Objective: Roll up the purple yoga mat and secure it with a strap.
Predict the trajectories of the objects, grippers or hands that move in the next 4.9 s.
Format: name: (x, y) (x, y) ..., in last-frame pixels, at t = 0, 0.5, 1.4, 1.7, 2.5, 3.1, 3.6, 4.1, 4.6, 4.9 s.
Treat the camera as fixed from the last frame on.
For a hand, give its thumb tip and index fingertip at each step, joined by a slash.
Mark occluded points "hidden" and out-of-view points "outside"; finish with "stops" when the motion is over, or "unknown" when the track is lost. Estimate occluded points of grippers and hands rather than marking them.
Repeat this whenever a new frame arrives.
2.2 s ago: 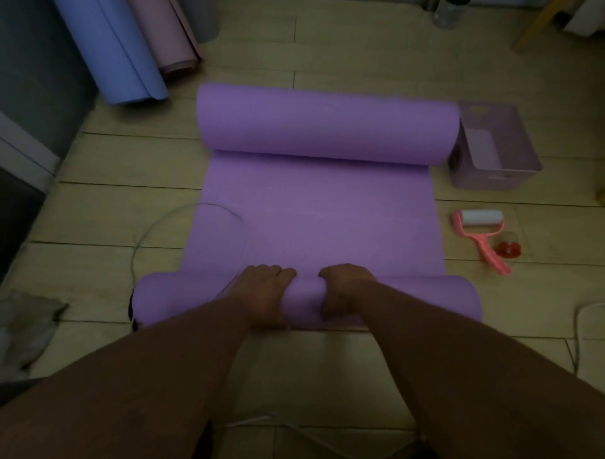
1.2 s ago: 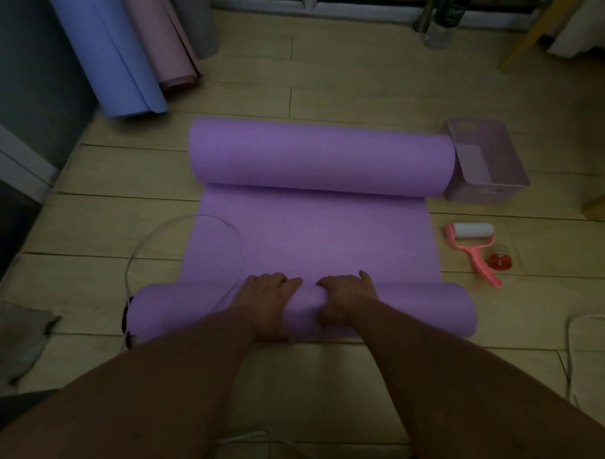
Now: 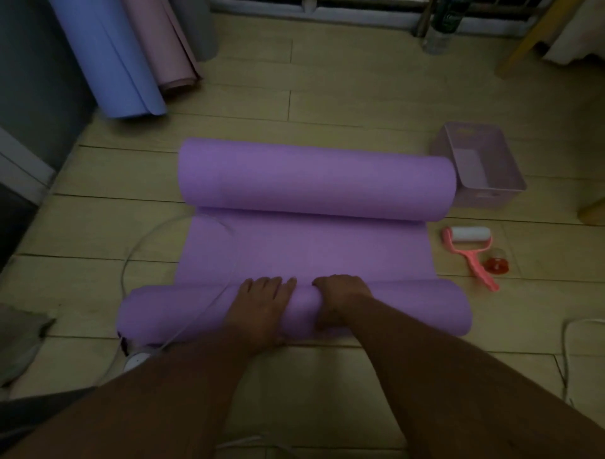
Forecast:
purple yoga mat: (307, 248) (308, 243) (304, 254) (304, 252) (310, 254) (312, 257) (315, 251) (318, 254) (318, 258) (314, 259)
thin grey cable: (163, 224) (163, 224) (163, 224) (163, 224) (163, 224) (106, 244) (104, 241) (98, 238) (115, 228) (115, 228)
left hand: (288, 348)/(284, 283) (278, 335)/(282, 273) (295, 320)/(293, 273) (291, 315)/(290, 271) (287, 272)/(277, 261) (221, 252)/(202, 256) (175, 260)/(172, 258) (140, 269)/(131, 291) (252, 333)/(247, 267) (246, 317)/(253, 278)
right hand: (315, 322)/(313, 288) (319, 311)/(314, 278) (321, 317)/(317, 273) (316, 314)/(312, 265) (313, 323)/(306, 270) (297, 327)/(289, 265) (295, 323)/(288, 263) (294, 323)/(288, 262) (299, 317)/(294, 271) (316, 328)/(312, 265)

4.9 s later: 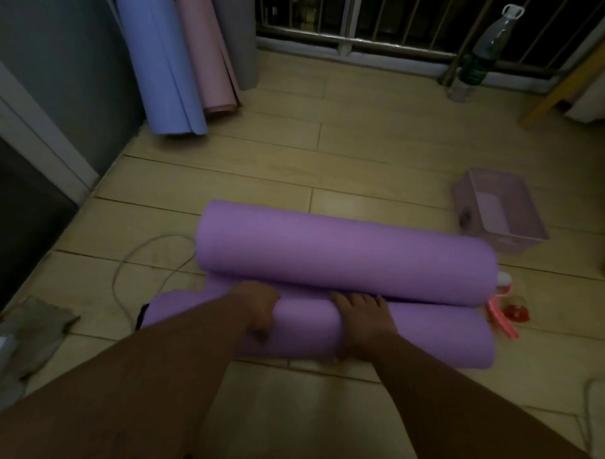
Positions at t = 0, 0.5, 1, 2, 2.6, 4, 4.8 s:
purple yoga mat: (336, 286) (332, 287) (331, 285) (329, 293) (327, 289) (323, 286) (319, 290)
left hand: (265, 337)/(274, 298) (295, 342)/(303, 296) (290, 340)/(298, 299) (291, 356)/(299, 296) (295, 351)/(304, 291) (294, 356)/(294, 294) (293, 341)/(297, 295)
right hand: (333, 357)/(332, 292) (335, 355)/(332, 293) (335, 350)/(332, 294) (333, 354)/(335, 311) (339, 342)/(334, 305) (332, 341)/(334, 302) (330, 347)/(333, 293)

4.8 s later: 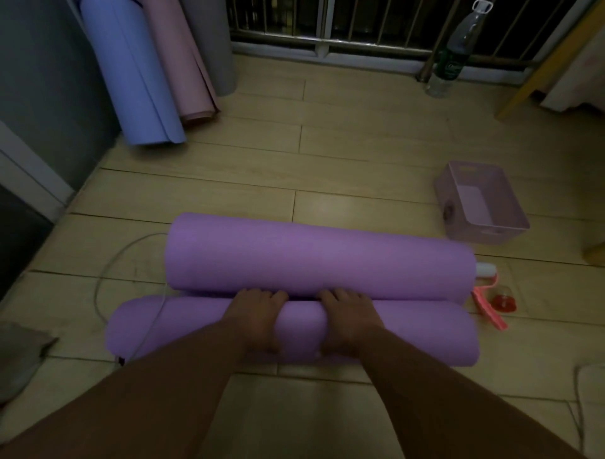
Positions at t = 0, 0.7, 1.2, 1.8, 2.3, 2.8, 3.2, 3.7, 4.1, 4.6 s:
left hand: (280, 347)/(282, 300) (278, 343)/(282, 299) (280, 358)/(284, 301) (292, 335)/(278, 284) (275, 353)/(288, 304) (279, 356)/(286, 308) (283, 369)/(289, 297) (286, 358)/(297, 299) (287, 350)/(292, 306) (297, 327)/(290, 283)
right hand: (318, 351)/(318, 296) (315, 349)/(312, 295) (310, 352)/(310, 303) (315, 352)/(322, 289) (329, 362)/(321, 298) (317, 358)/(317, 294) (311, 357)/(308, 301) (322, 354)/(319, 307) (320, 353)/(327, 279) (319, 356)/(320, 286)

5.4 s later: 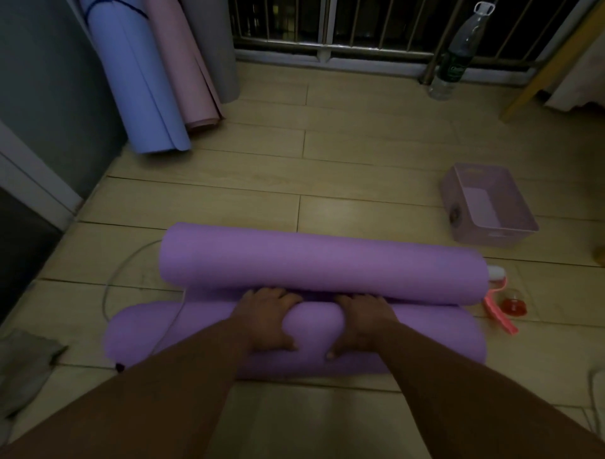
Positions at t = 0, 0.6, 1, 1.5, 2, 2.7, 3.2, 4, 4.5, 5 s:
purple yoga mat: (310, 305) (309, 300) (317, 311) (306, 306) (305, 301) (304, 305) (301, 307) (305, 313) (301, 321) (299, 315)
left hand: (299, 346)/(300, 292) (291, 347)/(297, 289) (288, 361)/(294, 292) (300, 340)/(296, 286) (287, 340)/(295, 290) (297, 340)/(296, 293) (291, 337)/(288, 288) (294, 337)/(296, 282) (287, 345)/(295, 290) (283, 339)/(289, 279)
right hand: (326, 357)/(331, 297) (331, 356)/(328, 289) (325, 364)/(329, 305) (326, 357)/(327, 285) (336, 351)/(328, 280) (333, 355)/(326, 290) (327, 347)/(332, 285) (323, 346)/(323, 287) (321, 352)/(324, 290) (328, 352)/(321, 282)

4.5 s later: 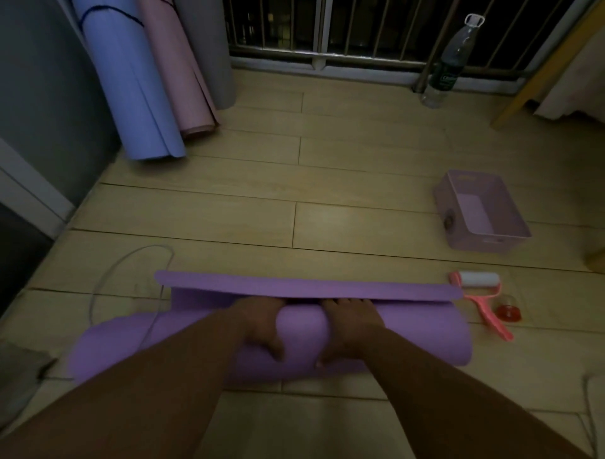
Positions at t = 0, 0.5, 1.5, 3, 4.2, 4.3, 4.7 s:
purple yoga mat: (298, 329) (296, 323) (294, 321) (276, 320) (251, 231) (264, 206) (346, 148)
left hand: (284, 355)/(292, 298) (279, 349)/(286, 287) (296, 337)/(277, 283) (139, 286)/(127, 290) (58, 7)/(84, 41) outside unknown
right hand: (318, 361)/(320, 298) (325, 361)/(317, 290) (310, 342)/(319, 280) (173, 353)/(171, 282) (192, 185)/(224, 71) (202, 155)/(252, 23) (259, 5)/outside

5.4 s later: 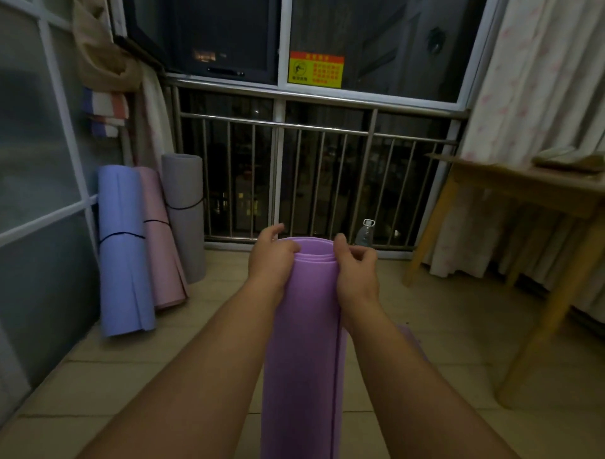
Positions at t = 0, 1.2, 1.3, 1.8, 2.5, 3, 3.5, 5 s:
purple yoga mat: (304, 345) (267, 354) (260, 356) (247, 358) (189, 412) outside outside (255, 363)
black elastic strap: outside outside outside outside outside outside outside (212, 229)
left hand: (294, 245)/(282, 223) (274, 292)/(249, 257) (263, 289)/(242, 260) (158, 247)/(198, 259) (127, 344)/(132, 347) outside outside (226, 230)/(223, 230)
right hand: (337, 236)/(342, 248) (301, 245)/(298, 252) (262, 283)/(296, 252) (214, 288)/(256, 239) (142, 376)/(169, 313) (131, 449)/(141, 386) (133, 458)/(142, 396) (234, 302)/(288, 253)

